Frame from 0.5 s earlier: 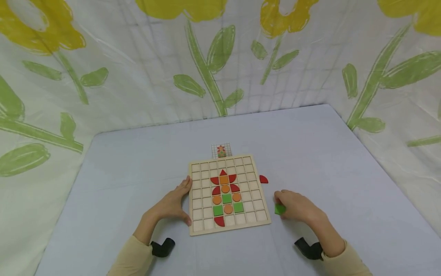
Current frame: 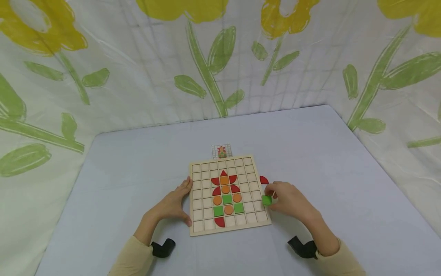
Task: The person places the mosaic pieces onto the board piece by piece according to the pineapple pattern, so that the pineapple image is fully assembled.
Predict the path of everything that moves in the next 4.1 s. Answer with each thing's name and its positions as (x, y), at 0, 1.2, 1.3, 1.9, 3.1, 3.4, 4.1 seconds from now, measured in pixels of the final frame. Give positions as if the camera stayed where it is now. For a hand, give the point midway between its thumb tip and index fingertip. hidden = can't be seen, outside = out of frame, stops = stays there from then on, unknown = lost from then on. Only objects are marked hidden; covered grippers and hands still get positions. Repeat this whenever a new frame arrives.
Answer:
green square mosaic piece: (267, 200) (229, 221) stops
red quarter-circle mosaic piece: (264, 180) (264, 180) (264, 180) (264, 180) (267, 183) (270, 189) hidden
right hand: (265, 204) (226, 223) (226, 223) (227, 223) (263, 187) (265, 184) unknown

